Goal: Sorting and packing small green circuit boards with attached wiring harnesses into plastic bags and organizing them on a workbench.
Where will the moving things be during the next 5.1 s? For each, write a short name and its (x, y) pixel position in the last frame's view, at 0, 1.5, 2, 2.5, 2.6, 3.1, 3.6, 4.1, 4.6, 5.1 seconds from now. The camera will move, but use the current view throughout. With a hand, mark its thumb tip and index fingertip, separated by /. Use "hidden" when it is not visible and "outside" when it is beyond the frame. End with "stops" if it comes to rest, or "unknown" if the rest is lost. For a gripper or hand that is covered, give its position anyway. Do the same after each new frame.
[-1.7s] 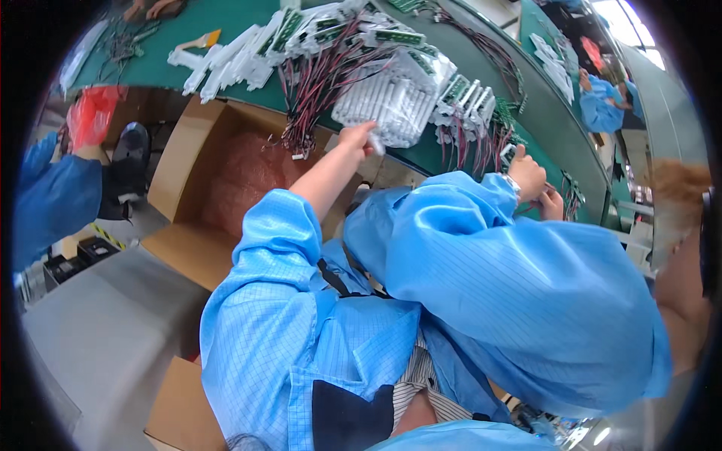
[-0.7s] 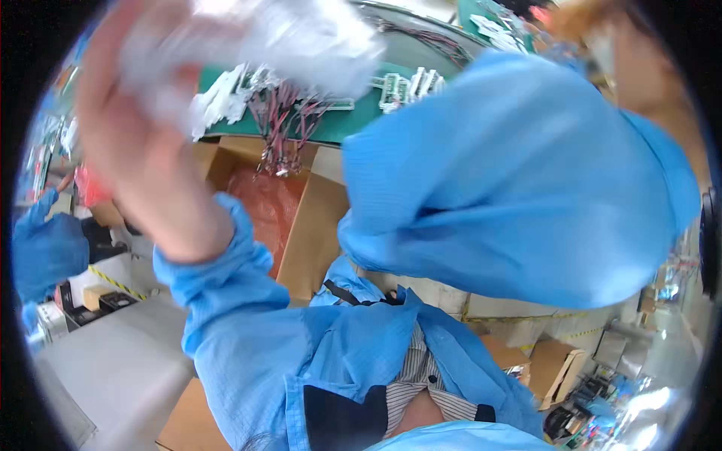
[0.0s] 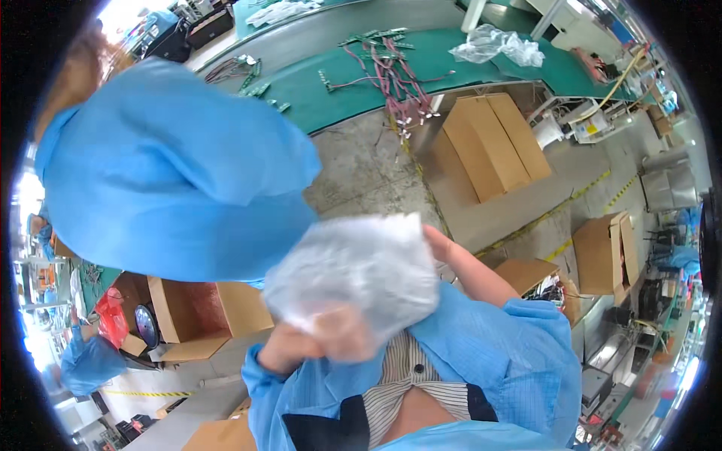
clear bag of gray plastic housings: (355, 276) (415, 55) (396, 103) (384, 112) (383, 113) (419, 91) (435, 69) (435, 65) (439, 64) (437, 60)
crumpled empty clear plastic bag: (496, 47) (496, 47) (496, 47) (509, 52) (514, 63) (526, 48) stops
left hand: (298, 357)/(332, 337) (346, 64)/(350, 63) (349, 94)/(349, 98) (335, 98)/(337, 102) (336, 98)/(337, 103) (374, 80)/(366, 80) (421, 74)/(415, 64) (425, 74)/(421, 71) (436, 71)/(434, 62) (439, 66)/(434, 71)
right hand: (414, 227)/(400, 229) (470, 63)/(456, 54) (461, 67)/(454, 58) (512, 46)/(516, 46) (518, 63)/(524, 61) (521, 44)/(524, 41) (439, 75)/(435, 68) (450, 73)/(441, 66) (453, 62)/(454, 62) (450, 68)/(445, 63)

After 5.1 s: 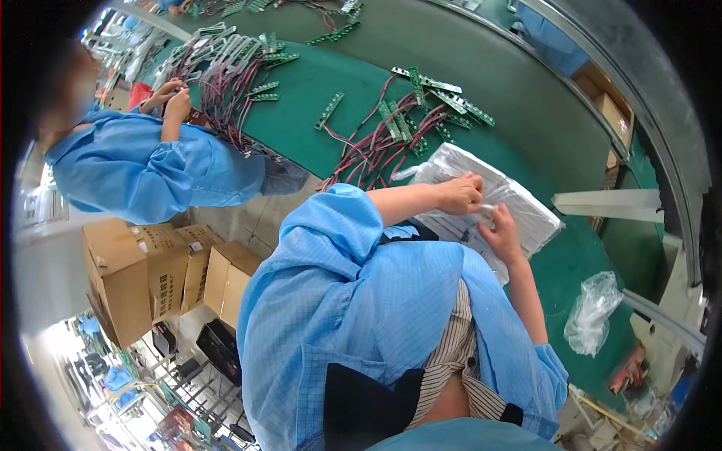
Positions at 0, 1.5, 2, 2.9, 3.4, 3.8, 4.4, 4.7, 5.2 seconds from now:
clear bag of gray plastic housings: (483, 205) (467, 199) (465, 205) (476, 206) (467, 209) (473, 206) stops
green circuit board with wires: (417, 87) (417, 87) (417, 87) (417, 87) (417, 87) (417, 87) (414, 71) (453, 127) (441, 126)
left hand: (479, 211)/(470, 208) (456, 224)/(463, 198) (490, 266)/(480, 261) (418, 222)/(425, 212) (379, 231)/(389, 229) (388, 111)/(390, 108) (421, 85)/(407, 80) (446, 146)/(440, 142) (422, 156)/(427, 138)
right hand: (479, 227)/(487, 216) (507, 227)/(516, 200) (519, 219)/(520, 215) (475, 225)/(478, 197) (483, 233)/(487, 203) (485, 189)/(491, 176) (482, 183)/(489, 170) (478, 180)/(483, 169) (481, 165)/(478, 151)

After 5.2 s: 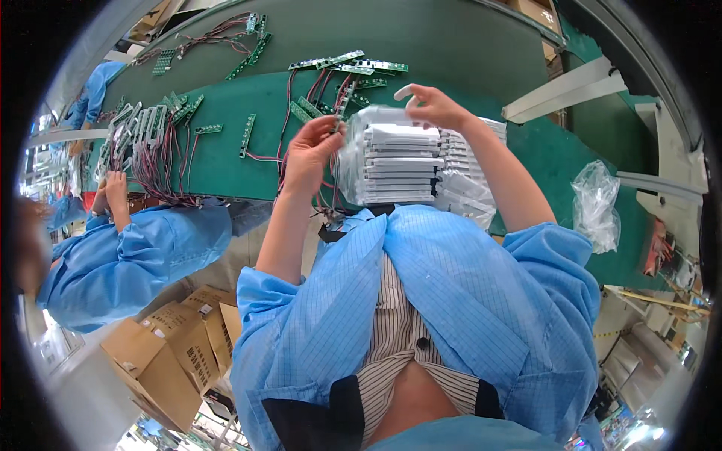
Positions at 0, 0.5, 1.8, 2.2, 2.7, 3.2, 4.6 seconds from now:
green circuit board with wires: (343, 101) (434, 164) (432, 163) (419, 151) (414, 167) (404, 159) (431, 197)
gray plastic housing: (391, 114) (436, 149) (435, 156) (422, 147) (410, 161) (399, 154) (419, 194)
left hand: (343, 138)/(339, 119) (406, 164)/(414, 152) (406, 162)/(412, 153) (393, 145)/(385, 116) (397, 160)/(392, 145) (392, 160)/(387, 149) (305, 224)/(304, 214)
right hand: (410, 116)/(401, 104) (441, 143)/(433, 144) (428, 147)/(417, 145) (426, 161)/(423, 143) (410, 162)/(413, 165) (404, 163)/(414, 163) (429, 200)/(430, 192)

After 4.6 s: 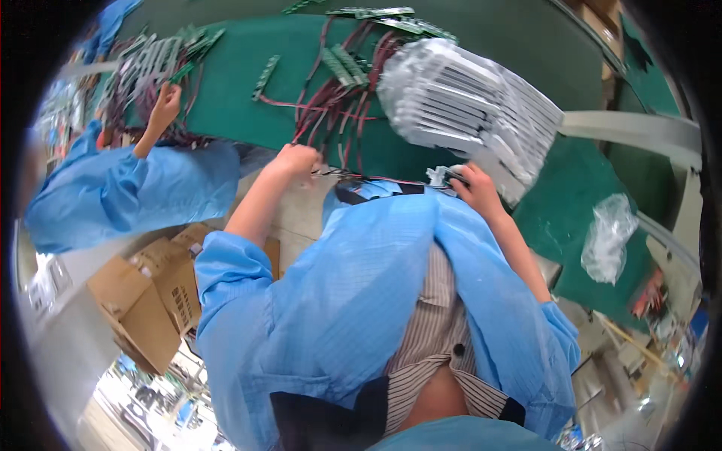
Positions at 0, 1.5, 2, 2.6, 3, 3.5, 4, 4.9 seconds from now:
green circuit board with wires: (265, 77) (459, 158) (481, 171) (474, 166) (471, 167) (470, 169) (471, 169) (451, 153)
gray plastic housing: hidden (478, 155) (505, 172) (494, 170) (488, 175) (484, 177) (483, 175) (452, 147)
left hand: (316, 180)/(316, 169) (434, 147)/(446, 133) (453, 157)/(469, 149) (443, 154)/(459, 144) (437, 153)/(454, 143) (434, 155)/(450, 146) (435, 155)/(451, 146) (434, 145)/(432, 128)
right hand: (454, 183)/(456, 175) (492, 176)/(474, 149) (498, 176)/(479, 155) (477, 154)/(462, 149) (472, 153)/(457, 149) (467, 153)/(453, 149) (463, 151)/(450, 147) (449, 154)/(457, 162)

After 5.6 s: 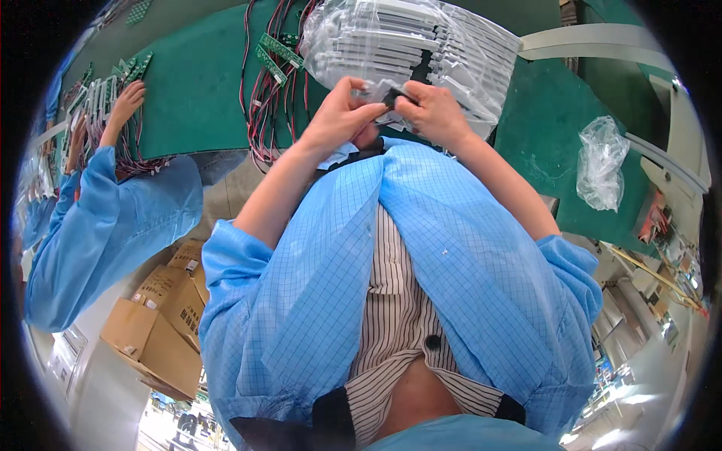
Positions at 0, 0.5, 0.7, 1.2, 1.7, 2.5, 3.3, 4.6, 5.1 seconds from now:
green circuit board with wires: (395, 99) (412, 128) (410, 119) (416, 127) (416, 127) (416, 127) (416, 127) hidden hidden
green circuit board with wires: (271, 64) (271, 64) (271, 64) (221, 45) (403, 59) (434, 99) (406, 87) (429, 116) (425, 117)
green circuit board with wires: (282, 51) (282, 51) (282, 51) (282, 51) (282, 51) (282, 51) (282, 51) (282, 51) (281, 71)
gray plastic housing: (387, 94) (397, 122) (396, 116) (413, 124) (413, 124) (413, 124) (413, 124) hidden hidden
gray plastic housing: hidden hidden hidden hidden (443, 67) (444, 94) (406, 79) (420, 111) (422, 119)
left hand: (378, 107)/(375, 107) (188, 110)/(175, 126) (254, 94)/(237, 96) (212, 70)/(217, 66) (375, 74)/(383, 48) (396, 94)/(417, 78) (380, 78)/(374, 60) (220, 129)/(211, 128) (293, 74)/(286, 85)
right hand: (402, 103)/(414, 106) (410, 131)/(416, 126) (406, 122)/(413, 111) (416, 51)/(421, 34) (462, 63)/(444, 62) (437, 78)/(418, 78) (419, 92)/(423, 93) (436, 120)/(440, 118) (409, 62)/(414, 55)

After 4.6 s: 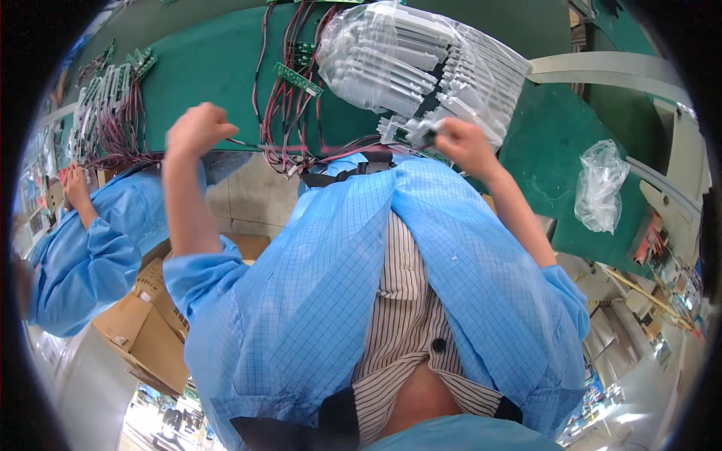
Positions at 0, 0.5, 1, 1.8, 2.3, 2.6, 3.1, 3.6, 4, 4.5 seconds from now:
green circuit board with wires: (298, 79) (296, 79) (326, 37) (424, 109) (453, 123) (449, 122) (433, 107) (412, 104) (413, 110) (446, 86)
gray plastic housing: hidden hidden (386, 58) (432, 109) (458, 116) (453, 116) (439, 103) (409, 97) (407, 100) (440, 81)
left hand: (231, 132)/(221, 129) (305, 82)/(297, 92) (306, 41)/(323, 34) (408, 107)/(420, 90) (428, 118)/(441, 103) (423, 117)/(435, 105) (414, 112)/(429, 99) (392, 97)/(391, 76) (401, 107)/(403, 87) (380, 117)/(384, 124)
right hand: (441, 138)/(445, 136) (418, 79)/(424, 72) (408, 71)/(414, 63) (439, 100)/(419, 101) (461, 103)/(442, 101) (450, 98)/(432, 97) (432, 106)/(421, 99) (423, 119)/(418, 112) (413, 111)/(420, 113) (449, 92)/(450, 97)

